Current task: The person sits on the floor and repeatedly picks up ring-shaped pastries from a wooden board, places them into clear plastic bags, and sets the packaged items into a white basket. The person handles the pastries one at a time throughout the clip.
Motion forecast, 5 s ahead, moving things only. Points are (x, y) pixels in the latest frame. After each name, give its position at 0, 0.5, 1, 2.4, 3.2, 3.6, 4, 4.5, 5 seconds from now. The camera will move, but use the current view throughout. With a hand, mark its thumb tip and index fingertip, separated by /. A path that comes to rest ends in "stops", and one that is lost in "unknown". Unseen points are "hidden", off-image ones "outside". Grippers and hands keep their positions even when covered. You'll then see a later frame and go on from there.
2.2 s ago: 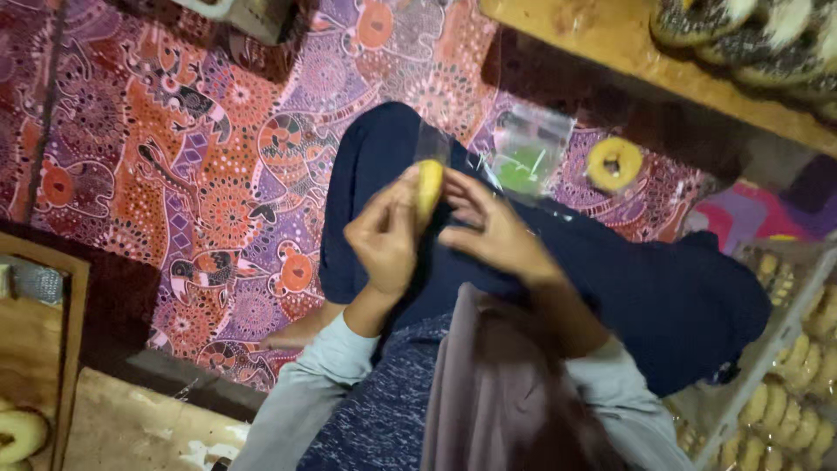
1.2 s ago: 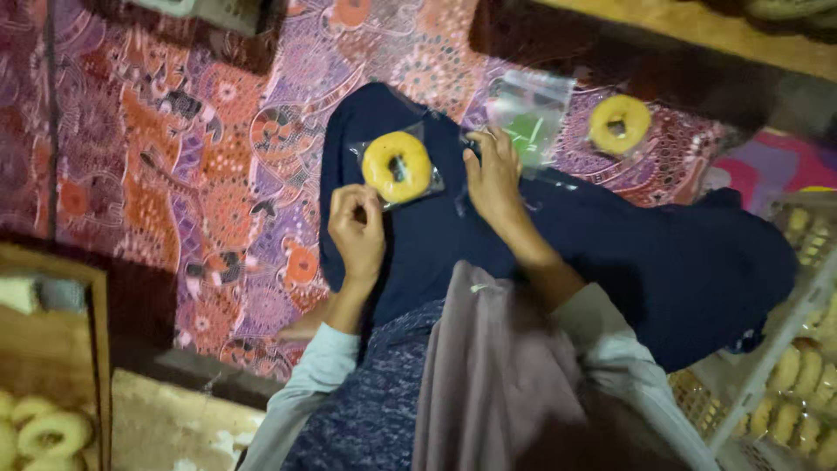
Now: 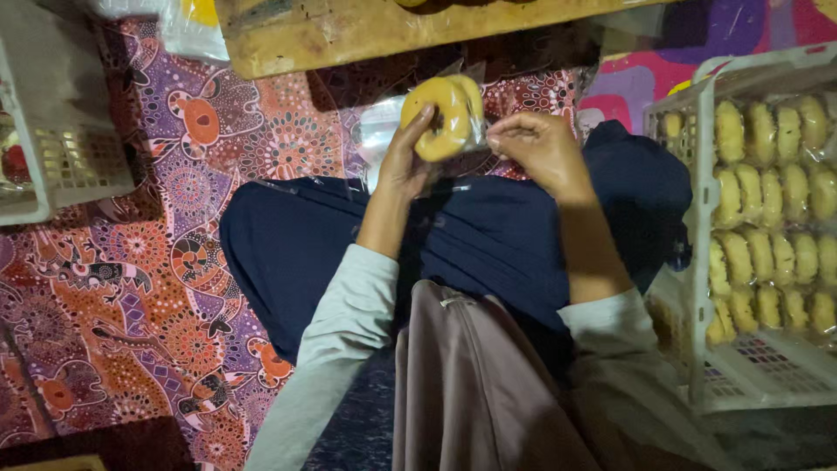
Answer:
ring pastry in clear wrapper: (435, 119) (439, 114) (486, 129) hidden hidden hidden hidden hidden hidden
ring pastry in clear wrapper: (464, 102) (471, 89) (518, 105) hidden hidden hidden hidden hidden hidden
ring pastry with sprinkles and cream: outside outside outside outside outside outside outside (423, 95) (376, 82)
clear plastic bag with green print: hidden hidden hidden (407, 166) (401, 174) (392, 131) (364, 64) (342, 56) (366, 76)
left hand: (427, 110)/(437, 99) (435, 106)/(437, 84) (470, 97)/(477, 83) (400, 149)/(383, 129) (382, 140)/(376, 138) (409, 146)/(361, 108) (327, 59)/(330, 44) (294, 77)/(324, 33) (366, 106)/(396, 70)
right hand: (493, 138)/(491, 128) (512, 132)/(510, 111) (527, 114)/(540, 80) (405, 136)/(396, 142) (413, 132)/(406, 116) (412, 139)/(393, 80) (466, 37)/outside (426, 147)/(447, 57) (392, 121)/(400, 52)

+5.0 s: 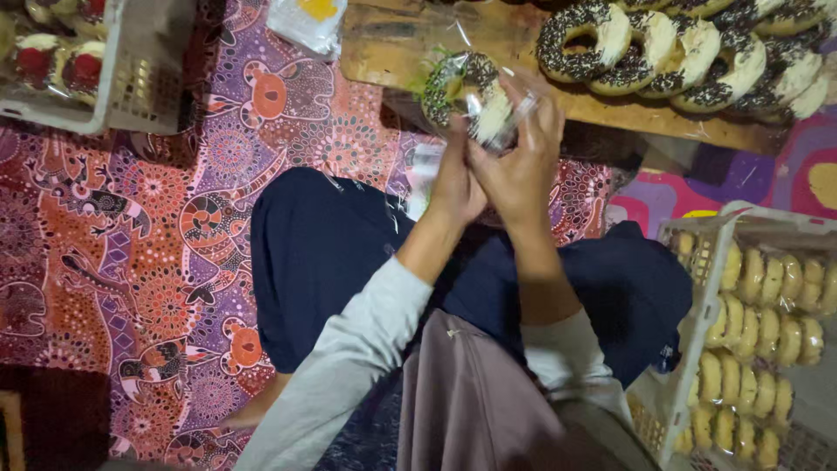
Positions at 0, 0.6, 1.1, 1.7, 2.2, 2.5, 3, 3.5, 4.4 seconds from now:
ring pastry with sprinkles and cream: (469, 96) (370, 215) (319, 262) (339, 252) (331, 236) (424, 192) (512, 162) (515, 167) (523, 180)
ring pastry with sprinkles and cream: (583, 42) (583, 42) (583, 42) (583, 42) (583, 42) (583, 42) (583, 42) (583, 42) (587, 74)
clear plastic bag with green print: (458, 86) (372, 210) (326, 253) (342, 245) (333, 235) (424, 192) (511, 162) (514, 168) (521, 182)
clear plastic bag with green print: hidden hidden hidden hidden hidden hidden (458, 172) (471, 171) (456, 94)
left hand: (450, 113)/(480, 89) (353, 218)/(354, 206) (310, 235)/(312, 222) (261, 213)/(291, 196) (292, 248)/(301, 259) (402, 209)/(398, 211) (450, 142)/(449, 137) (460, 126)/(460, 119) (415, 74)/(448, 58)
right hand: (467, 135)/(504, 77) (393, 221)/(393, 203) (311, 249)/(289, 227) (361, 236)/(345, 216) (349, 215)/(354, 218) (435, 167)/(444, 154) (522, 147)/(517, 135) (509, 165)/(503, 138) (573, 110)/(619, 38)

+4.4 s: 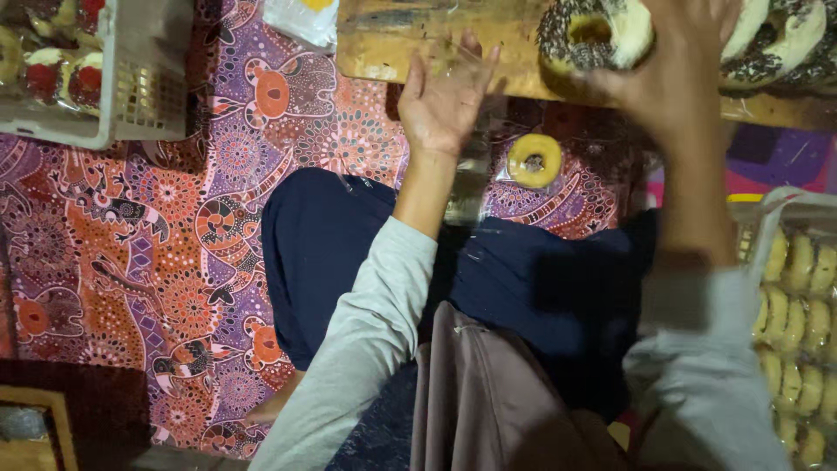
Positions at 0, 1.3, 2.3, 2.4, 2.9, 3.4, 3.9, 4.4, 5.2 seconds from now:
ring pastry with sprinkles and cream: (595, 35) (354, 243) (357, 243) (355, 245) (335, 217) (348, 231) (539, 127) (544, 148) (544, 148)
clear plastic bag with green print: (455, 72) (356, 234) (356, 241) (354, 245) (334, 218) (347, 232) (535, 127) (538, 154) (538, 154)
clear plastic bag with green print: hidden hidden hidden hidden hidden hidden (464, 149) (469, 148) (501, 94)
left hand: (409, 54)/(443, 32) (318, 219)/(330, 214) (277, 212)/(327, 199) (299, 212)/(335, 206) (276, 210)/(292, 219) (306, 242)/(314, 262) (462, 131)/(456, 117) (455, 146)/(457, 123) (482, 77)/(481, 42)
right hand: (582, 78)/outside (358, 238)/(362, 235) (379, 215)/(361, 204) (373, 224)/(359, 207) (376, 192)/(352, 185) (369, 222)/(385, 233) (549, 112)/(566, 101) (479, 119)/(491, 105) (486, 161)/(479, 130)

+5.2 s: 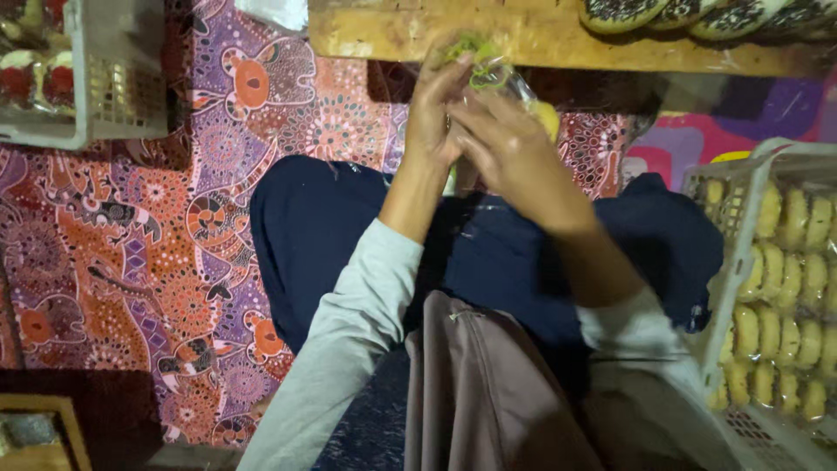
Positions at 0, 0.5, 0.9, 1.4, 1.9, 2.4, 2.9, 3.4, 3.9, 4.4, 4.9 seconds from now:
ring pastry with sprinkles and cream: (623, 13) (629, 15) (500, 78) (489, 93) (489, 70) (347, 217) (330, 239) (341, 237) (325, 222) (343, 234) (344, 237)
clear plastic bag with green print: (481, 76) (466, 55) (447, 36) (465, 64) (493, 77) (356, 209) (331, 238) (340, 230) (326, 222) (345, 235) (346, 238)
left hand: (463, 61)/(460, 26) (421, 37)/(459, 19) (411, 48)/(446, 15) (422, 59)/(475, 16) (500, 150)/(466, 111) (321, 212)/(329, 203) (319, 221)/(322, 213) (262, 203)/(265, 182) (282, 234)/(293, 242) (315, 260)/(319, 268) (304, 260)/(314, 268)
right hand: (469, 141)/(461, 111) (616, 66)/outside (477, 120)/(534, 50) (464, 128)/(526, 68) (478, 103)/(526, 48) (361, 216)/(370, 189) (330, 214)/(311, 199) (356, 215)/(342, 202) (352, 186)/(372, 201) (371, 216)/(364, 218) (387, 262)/(377, 224)

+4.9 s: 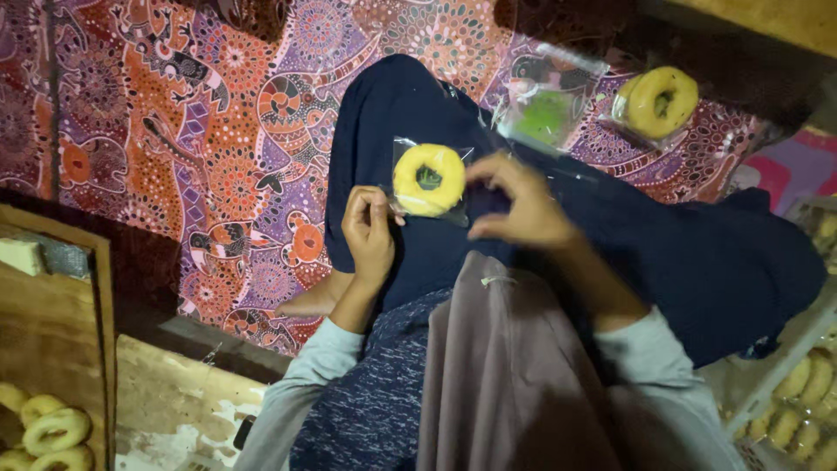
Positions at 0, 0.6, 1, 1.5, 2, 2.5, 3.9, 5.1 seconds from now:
ring pastry with sprinkles and cream: (662, 101) (662, 101) (662, 101) (755, 75) hidden hidden hidden hidden
ring pastry with sprinkles and cream: (429, 179) (442, 169) (669, 108) (747, 114) hidden hidden hidden hidden
clear plastic bag with green print: (659, 103) (659, 103) (659, 103) outside hidden hidden hidden hidden
clear plastic bag with green print: (430, 181) (443, 169) (665, 110) (747, 114) hidden hidden hidden hidden
clear plastic bag with green print: hidden hidden hidden hidden (593, 77) (590, 86) outside (551, 107)
left hand: (380, 195)/(388, 205) (405, 190)/(405, 198) (633, 113)/(619, 102) (746, 132)/(739, 54) (608, 43)/(626, 15) (574, 77)/(593, 66) outside (545, 139)/(555, 113)
right hand: (476, 221)/(476, 175) (499, 144)/(514, 114) (692, 90)/(693, 85) outside/(816, 72) outside (744, 102)/(820, 57) unknown

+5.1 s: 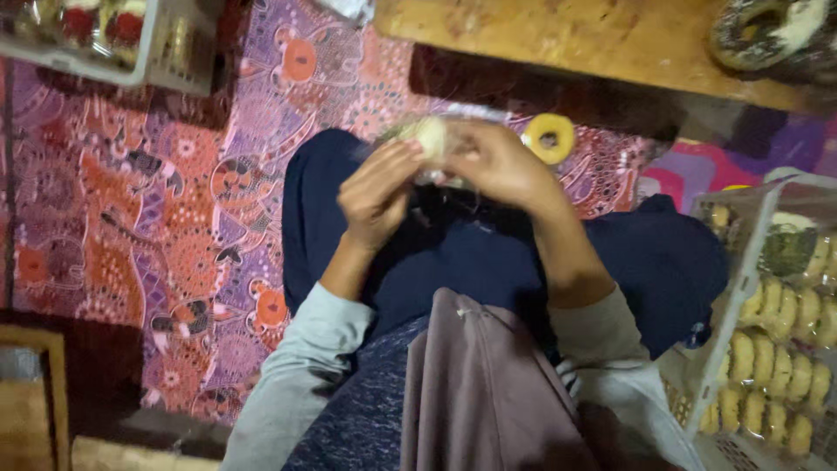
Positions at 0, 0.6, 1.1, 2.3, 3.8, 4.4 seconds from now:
ring pastry with sprinkles and cream: (548, 139) (548, 139) (548, 139) (548, 139) hidden (595, 63)
ring pastry with sprinkles and cream: (418, 141) (363, 217) (369, 202) (380, 216) (566, 114) (600, 96)
clear plastic bag with green print: (547, 140) (547, 140) (547, 140) (547, 140) hidden (597, 63)
clear plastic bag with green print: (418, 144) (363, 214) (370, 190) (380, 216) (562, 116) (600, 96)
left hand: (416, 170)/(417, 148) (347, 192)/(353, 183) (319, 180)/(315, 164) (348, 214)/(350, 235) (541, 90)/(519, 92) (602, 130)/(599, 69)
right hand: (438, 165)/(434, 131) (356, 183)/(340, 159) (381, 201)/(371, 173) (405, 187)/(419, 202) (580, 104)/(595, 77) (678, 99)/(647, 99)

